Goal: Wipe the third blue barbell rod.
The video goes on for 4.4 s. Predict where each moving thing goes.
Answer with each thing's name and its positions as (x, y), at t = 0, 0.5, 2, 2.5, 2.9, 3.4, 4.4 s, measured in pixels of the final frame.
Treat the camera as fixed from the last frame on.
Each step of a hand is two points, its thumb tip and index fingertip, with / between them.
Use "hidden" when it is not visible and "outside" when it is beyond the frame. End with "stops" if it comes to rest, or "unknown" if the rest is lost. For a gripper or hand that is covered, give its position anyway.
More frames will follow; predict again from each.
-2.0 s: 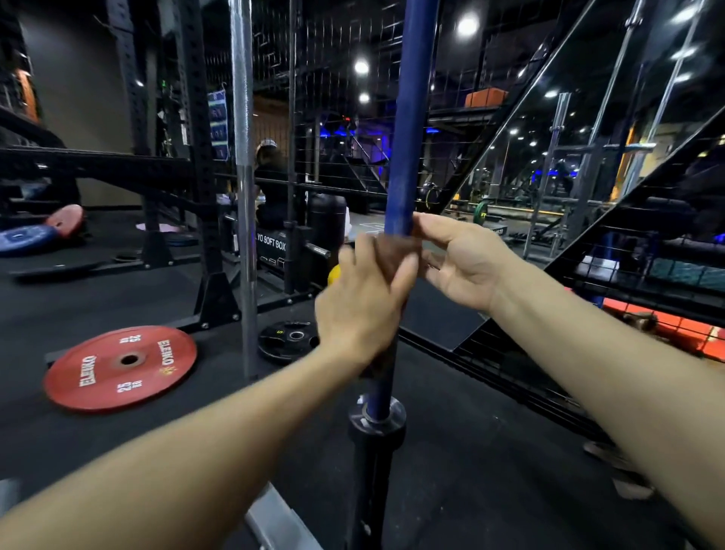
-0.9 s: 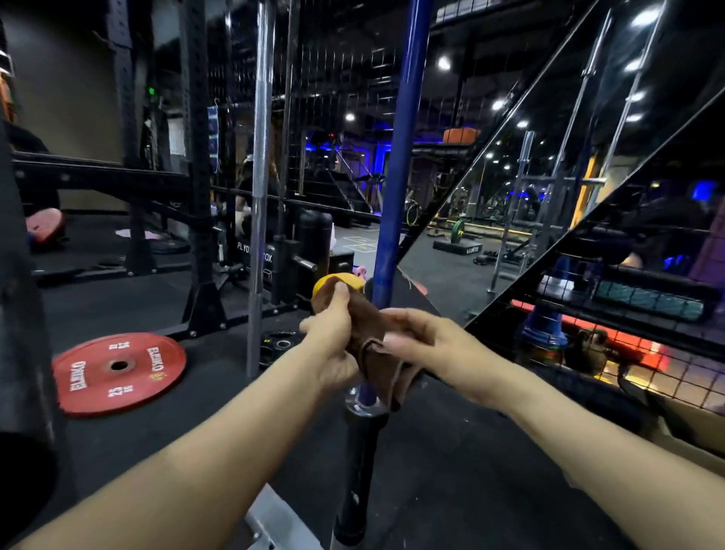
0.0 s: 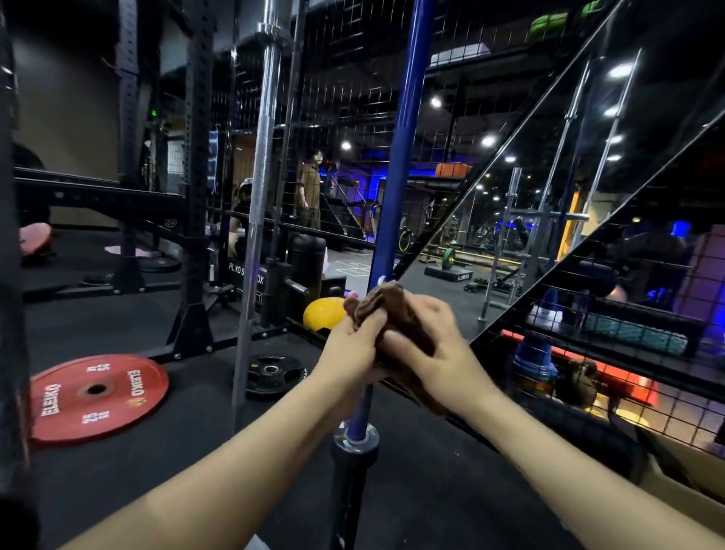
brown cleaning cloth: (399, 327) (407, 241) (371, 352) (365, 352) (370, 350) (371, 359) (369, 359)
left hand: (384, 315)/(397, 306) (343, 294)/(353, 301) (329, 367)/(352, 381) (322, 385)/(340, 397) (333, 417)/(340, 411) (362, 451)/(350, 430) (355, 448)/(341, 425)
right hand: (381, 335)/(387, 296) (386, 262)/(385, 222) (364, 373)/(347, 344) (350, 377)/(347, 347) (364, 356)/(355, 343) (368, 372)/(355, 359) (366, 375)/(352, 359)

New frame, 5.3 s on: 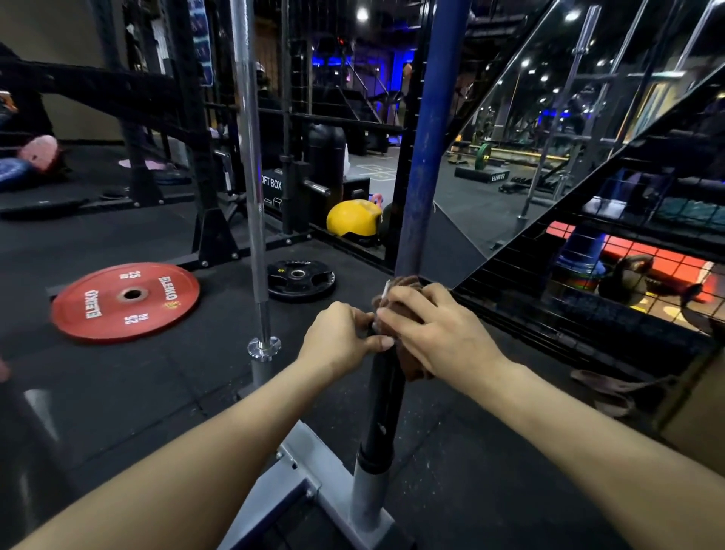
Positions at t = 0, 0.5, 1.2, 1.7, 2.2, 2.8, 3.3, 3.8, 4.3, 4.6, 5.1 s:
brown cleaning cloth: (406, 323) (416, 321) (431, 360) (420, 347) (456, 369) (444, 372) (450, 369) (440, 390) (436, 401) (422, 395) (483, 381)
left hand: (394, 340)/(377, 336) (396, 339)/(375, 337) (393, 339)/(377, 336) (394, 336)/(371, 322) (398, 342)/(370, 308) (400, 344)/(374, 314) (403, 349)/(375, 322) (379, 353)/(372, 314) (367, 349)/(371, 313) (370, 346)/(371, 308) (379, 333)/(370, 309)
right hand: (401, 326)/(388, 311) (407, 294)/(396, 274) (412, 313)/(407, 299) (404, 306)/(400, 295) (433, 312)/(417, 301) (420, 315)/(406, 309) (416, 309)/(405, 308) (397, 319)/(381, 315) (388, 337)/(385, 326) (384, 334)/(383, 323) (430, 331)/(420, 336)

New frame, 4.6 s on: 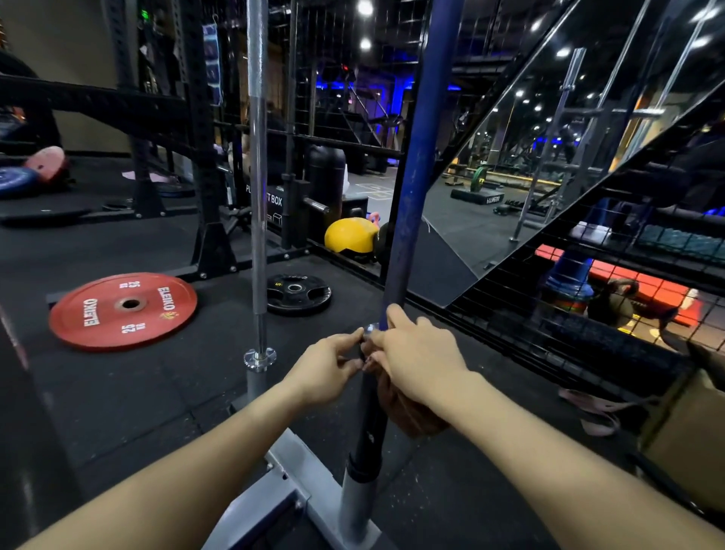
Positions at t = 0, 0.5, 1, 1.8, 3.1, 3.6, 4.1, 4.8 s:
brown cleaning cloth: (408, 406) (464, 394) (456, 404) (427, 383) (334, 346) (332, 345) (332, 339) (308, 362)
left hand: (362, 359)/(364, 324) (370, 347)/(362, 325) (379, 349)/(360, 327) (407, 321)/(403, 344) (380, 306)/(384, 315) (381, 307)/(384, 312) (382, 311)/(385, 315) (353, 329)/(357, 337)
right hand: (374, 348)/(374, 337) (417, 347)/(408, 351) (429, 351)/(407, 345) (419, 328)/(403, 316) (398, 331)/(383, 333) (390, 344)/(381, 321) (389, 355)/(384, 315) (390, 361)/(380, 327)

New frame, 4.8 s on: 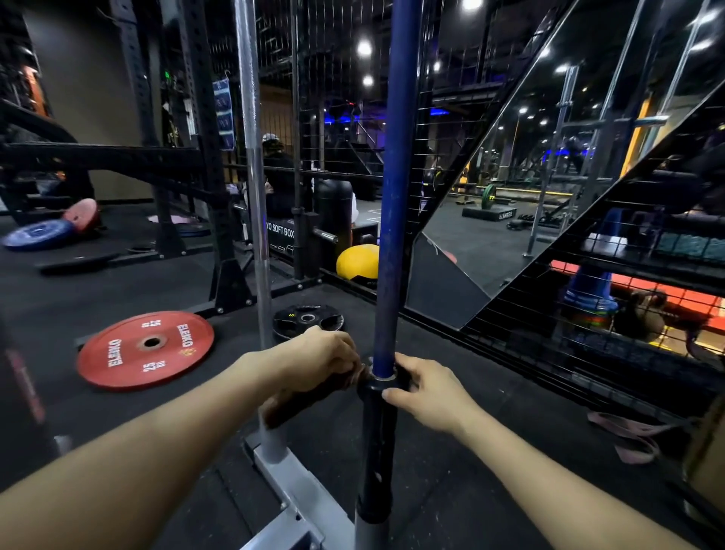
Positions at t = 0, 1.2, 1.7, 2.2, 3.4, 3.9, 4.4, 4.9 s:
brown cleaning cloth: (306, 397) (298, 430) (335, 389) (323, 402) (374, 472) (376, 469) (366, 519) (370, 543)
left hand: (348, 362)/(354, 369) (317, 379)/(323, 391) (352, 362)/(357, 363) (346, 358)/(347, 368) (376, 429)/(361, 398) (377, 423)/(357, 388) (371, 471)/(359, 442) (376, 492)/(359, 469)
right hand: (386, 393)/(374, 358) (415, 397)/(416, 355) (404, 411)/(392, 398) (402, 409)/(393, 399) (391, 428)/(381, 404) (393, 432)/(377, 406) (380, 428)/(378, 404) (380, 426)/(380, 402)

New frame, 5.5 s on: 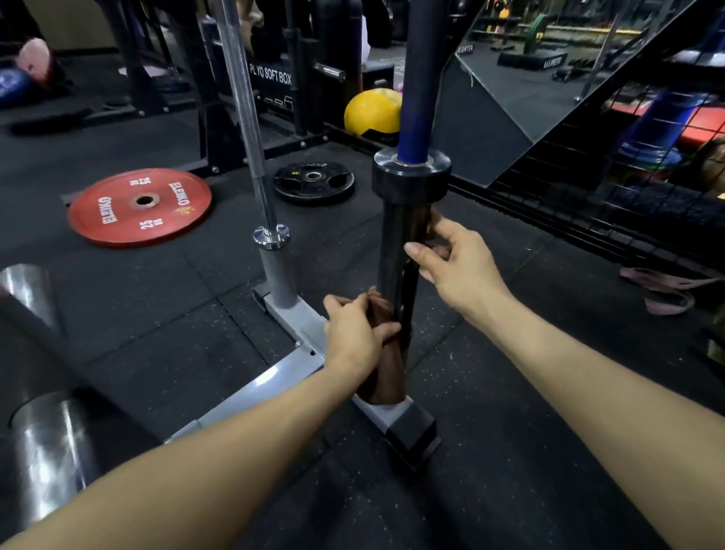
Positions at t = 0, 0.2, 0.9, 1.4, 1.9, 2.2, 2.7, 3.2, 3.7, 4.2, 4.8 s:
brown cleaning cloth: (385, 361) (407, 318) (400, 358) (435, 267) (407, 294) (397, 282) (404, 303) (413, 358) (417, 368) (414, 368) (393, 353)
left hand: (399, 315)/(376, 291) (408, 285)/(367, 250) (363, 304)/(382, 315) (371, 271)/(368, 264) (370, 252)/(386, 245) (368, 244)/(386, 253) (360, 271)/(385, 277) (360, 293)/(385, 303) (364, 296)/(387, 300) (364, 295)/(389, 299) (344, 283)/(366, 296)
right hand: (404, 243)/(400, 218) (404, 243)/(404, 221) (376, 309)/(392, 297) (446, 227)/(474, 201) (387, 269)/(429, 238) (386, 248)/(439, 209) (388, 267)/(430, 235) (382, 335)/(400, 304) (389, 343)/(400, 323) (394, 341)/(407, 326) (379, 319)/(409, 310)

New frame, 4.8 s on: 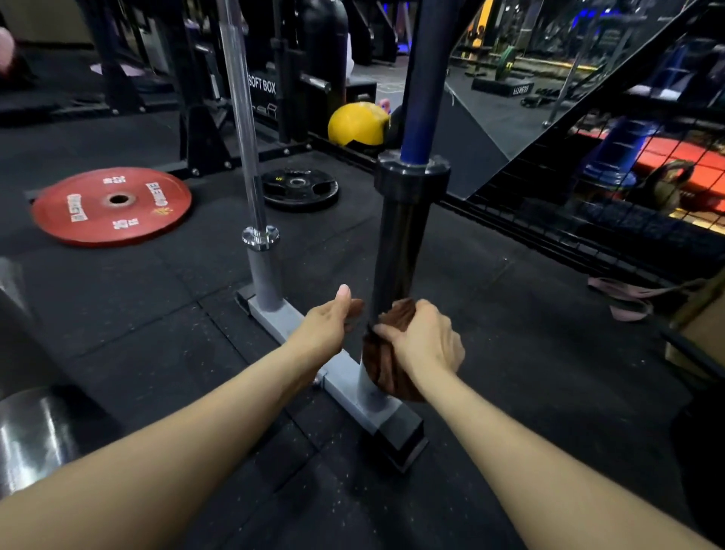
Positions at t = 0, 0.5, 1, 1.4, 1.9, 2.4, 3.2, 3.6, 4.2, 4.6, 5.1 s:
brown cleaning cloth: (390, 354) (414, 358) (378, 299) (386, 357) (397, 317) (417, 365) (420, 356) (417, 363) (485, 380) outside outside
left hand: (344, 284)/(363, 298) (360, 306)/(383, 321) (327, 284)/(356, 304) (334, 303)/(354, 322) (341, 284)/(360, 301) (344, 296)/(367, 315) (361, 303)/(386, 313) (366, 307)/(390, 325) (414, 318)/(424, 347) (667, 40)/(719, 35) outside
right hand: (376, 320)/(404, 312) (396, 339)/(400, 314) (387, 322)/(379, 271) (399, 347)/(369, 326) (424, 338)/(392, 290) (416, 353)/(398, 318) (399, 328)/(400, 296) (417, 341)/(404, 321) (484, 358)/(478, 321) outside outside

